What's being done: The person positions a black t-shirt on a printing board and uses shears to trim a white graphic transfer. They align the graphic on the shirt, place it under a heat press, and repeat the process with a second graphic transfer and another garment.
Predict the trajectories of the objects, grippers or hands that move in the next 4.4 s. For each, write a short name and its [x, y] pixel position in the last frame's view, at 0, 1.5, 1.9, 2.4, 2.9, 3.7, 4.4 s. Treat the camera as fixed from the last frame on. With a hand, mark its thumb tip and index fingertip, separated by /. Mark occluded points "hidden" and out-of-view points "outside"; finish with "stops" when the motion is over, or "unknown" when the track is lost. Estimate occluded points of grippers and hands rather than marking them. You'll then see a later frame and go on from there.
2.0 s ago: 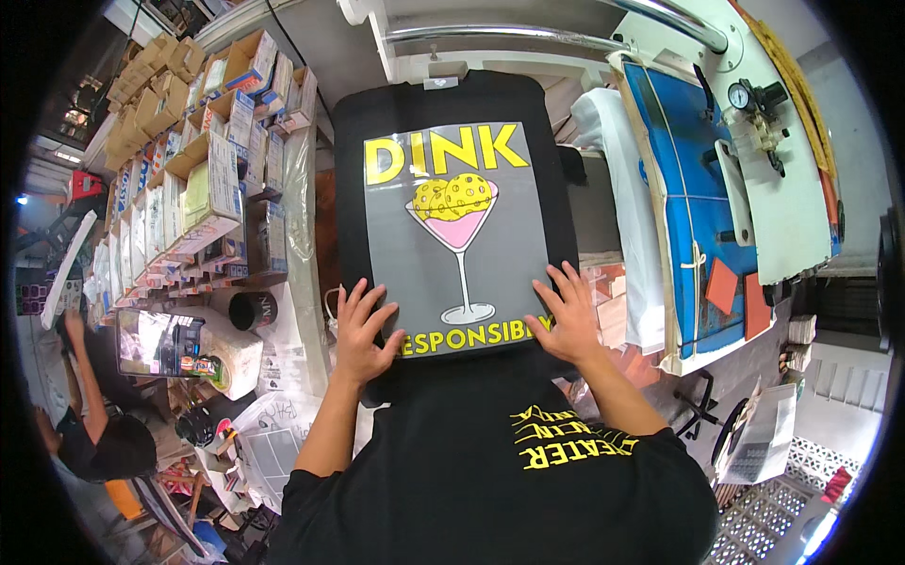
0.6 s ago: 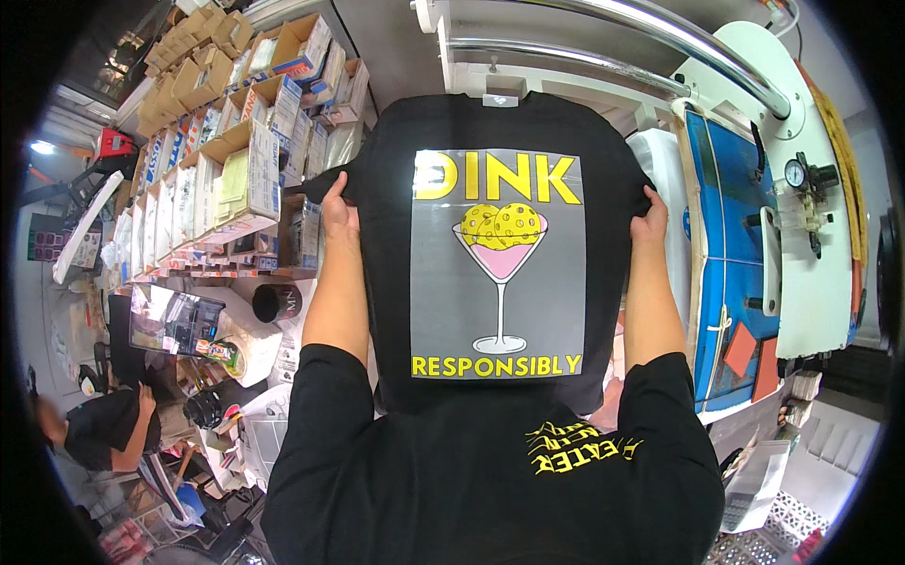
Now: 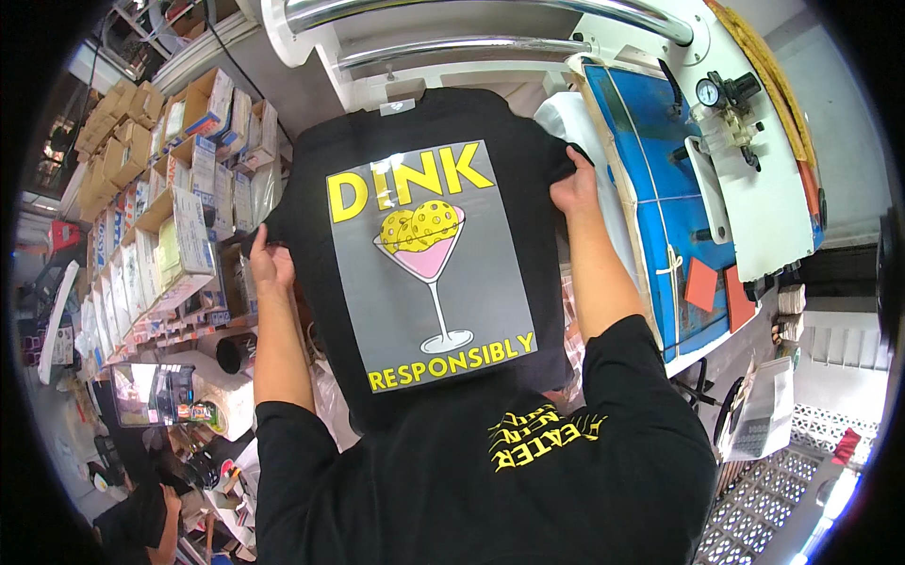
blue heat press head with control box: [693, 191] [693, 191] [693, 191] [693, 191] [692, 187] [516, 267] [455, 305]
left hand: [265, 229]/[280, 220] [317, 373]/[317, 366] [376, 376]/[371, 366] [375, 376]/[371, 366] [374, 374]/[368, 366] [318, 390]/[316, 384] [419, 443]/[420, 437]
right hand: [560, 151]/[553, 148] [584, 309]/[582, 305] [528, 353]/[532, 338] [581, 337]/[592, 323] [744, 256]/[751, 258] [554, 364]/[669, 332] [440, 425]/[481, 406]

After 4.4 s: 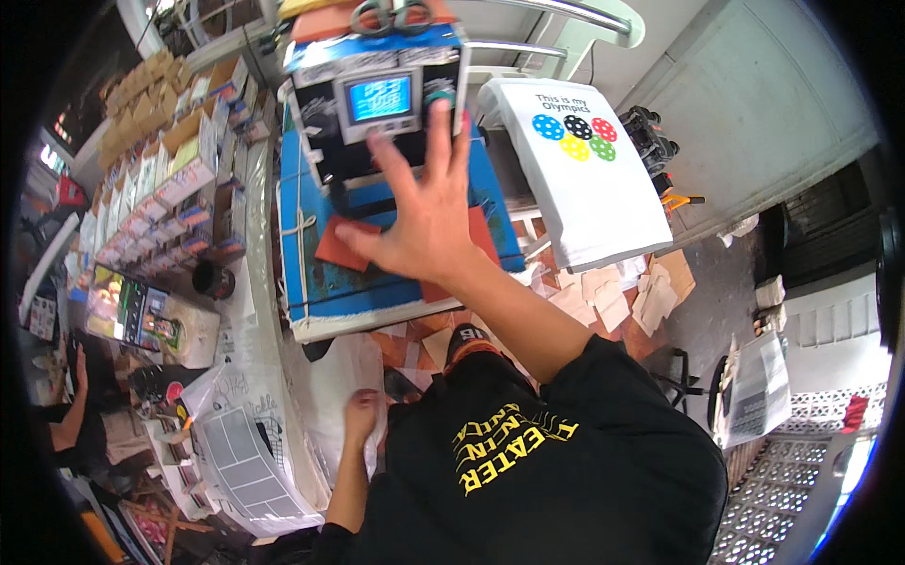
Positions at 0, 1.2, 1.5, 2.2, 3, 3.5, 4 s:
white t-shirt with colored balls graphic: [580, 162] [623, 346] outside [686, 541] hidden hidden hidden
left hand: [373, 398]/[374, 394] [572, 486]/[565, 460] outside [695, 503]/[687, 505] [507, 483]/[504, 478] [432, 456]/[436, 452] [372, 412]/[352, 408]
right hand: [361, 224]/[381, 136] [679, 187]/[643, 149] unknown

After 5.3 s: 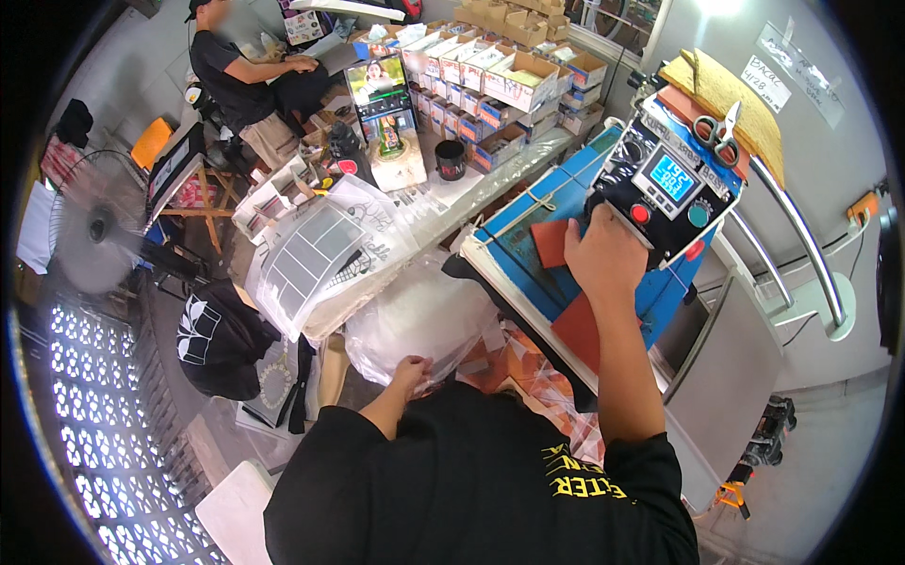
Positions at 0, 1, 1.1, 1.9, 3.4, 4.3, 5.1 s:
black t-shirt with yellow cocktail graphic: [502, 304] [502, 304] [502, 304] [502, 304] [502, 304] [588, 254] [159, 494]
blue heat press head with control box: [615, 226] [615, 226] [615, 226] [608, 232] [737, 324] [769, 358] [769, 358]
left hand: [429, 364]/[429, 369] [435, 397]/[430, 400] [436, 395]/[432, 398] [430, 412]/[427, 412] [440, 244]/[456, 258] [463, 223]/[469, 228] unknown
right hand: [577, 222]/[601, 224] [573, 228]/[596, 219] [571, 228]/[596, 219] [569, 232]/[591, 213] [720, 383]/[750, 388] [610, 399]/[605, 386] [113, 390]/[117, 379]

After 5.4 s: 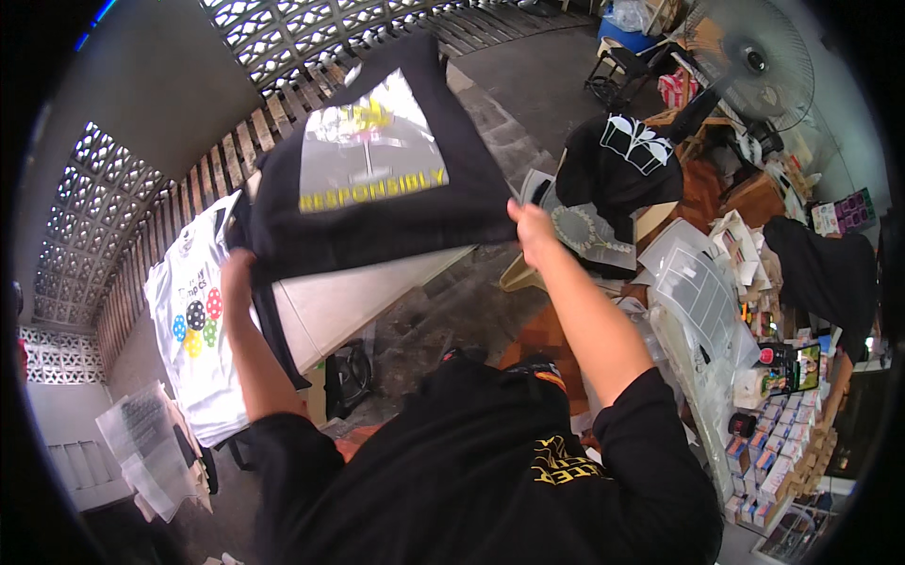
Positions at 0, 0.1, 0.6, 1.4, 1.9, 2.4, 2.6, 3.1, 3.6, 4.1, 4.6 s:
black t-shirt with yellow cocktail graphic: [375, 158] [390, 179] [390, 179] [390, 179] hidden hidden hidden hidden hidden hidden hidden
plain black t-shirt: hidden hidden hidden [706, 323] [705, 364] [663, 456] [641, 474] [591, 524] [616, 533] [651, 513] [728, 524]
transfer sheet with court graphic: [696, 299] [696, 299] [696, 299] [701, 271] [715, 293] [707, 304] stops
left hand: [252, 249]/[251, 250] [299, 277]/[281, 264] [478, 266]/[482, 248] [707, 294]/[704, 287] [701, 323]/[715, 331] [664, 434]/[651, 439] [637, 472]/[640, 478] [601, 509]/[612, 503] [655, 502]/[654, 510] [698, 445]/[702, 454] [765, 462]/[768, 455]
right hand: [505, 208]/[504, 215] [503, 276]/[510, 278] [579, 456]/[576, 457] [693, 362]/[690, 366] [695, 386]/[692, 377] [657, 475]/[661, 468] [580, 494]/[588, 503] [560, 532]/[565, 534] [563, 553]/outside outside outside

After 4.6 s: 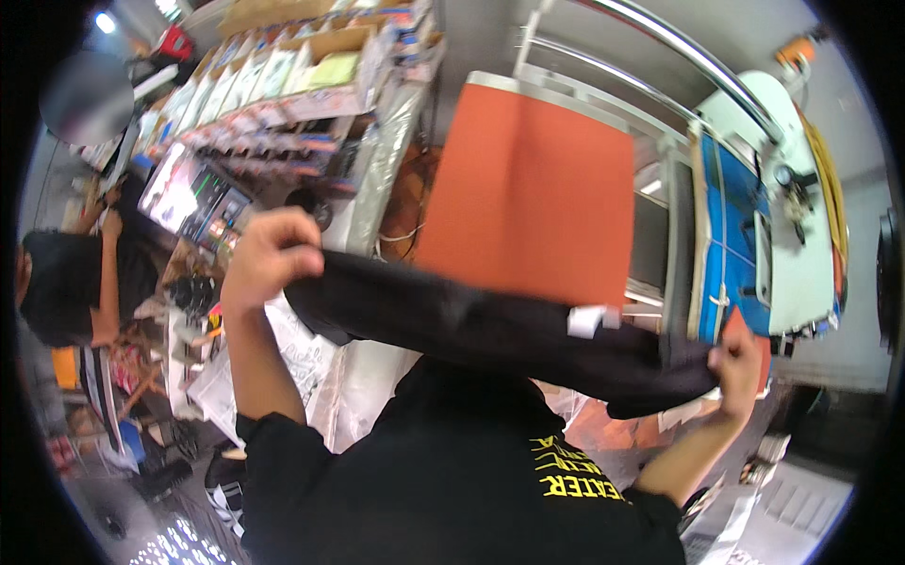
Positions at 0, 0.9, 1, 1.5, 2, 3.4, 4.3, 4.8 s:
plain black t-shirt: [495, 336] [510, 265] [511, 264] [504, 274] [496, 293] [504, 274] [504, 277] [512, 272]
small orange square pad: [735, 322] [735, 322] [735, 322] [735, 322] [735, 322] [735, 322] [735, 322] [718, 306]
left hand: [325, 263]/[309, 255] [411, 251]/[405, 243] [416, 249]/[410, 244] [373, 237]/[382, 241] [350, 294]/[346, 297] [381, 251]/[413, 270] [367, 266]/[368, 279] [409, 228]/[409, 223]
right hand: [710, 355]/[723, 358] [745, 260]/[757, 253] [697, 279]/[696, 276] [611, 312]/[607, 314] [612, 350]/[613, 353] [611, 304]/[592, 301] [634, 326]/[643, 319] [716, 308]/[731, 307]

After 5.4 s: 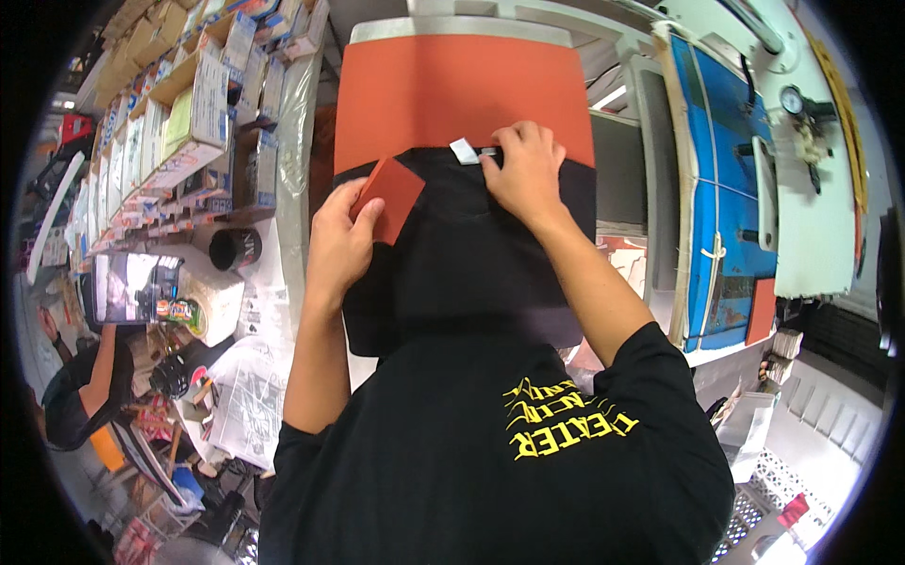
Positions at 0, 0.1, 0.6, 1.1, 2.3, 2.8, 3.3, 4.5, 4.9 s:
small orange square pad: [387, 199] [384, 188] [457, 110] hidden hidden hidden hidden hidden hidden
small heart logo label transfer: hidden hidden hidden hidden hidden hidden [100, 148] [470, 181] [470, 181]
left hand: [374, 201]/[373, 185] [371, 194]/[368, 177] [428, 100]/[444, 81] [441, 157]/[437, 147] [189, 141]/[183, 136] [126, 181]/[125, 180] [93, 154]/[98, 141] [464, 233]/[464, 198] [460, 230]/[459, 196]
right hand: [490, 154]/[499, 139] [491, 153]/[504, 138] [488, 165]/[494, 152] [496, 158]/[498, 148] [519, 211]/[528, 180] [549, 253]/[555, 235] [536, 252]/[539, 237] [483, 223]/[488, 191] [479, 229]/[487, 193]

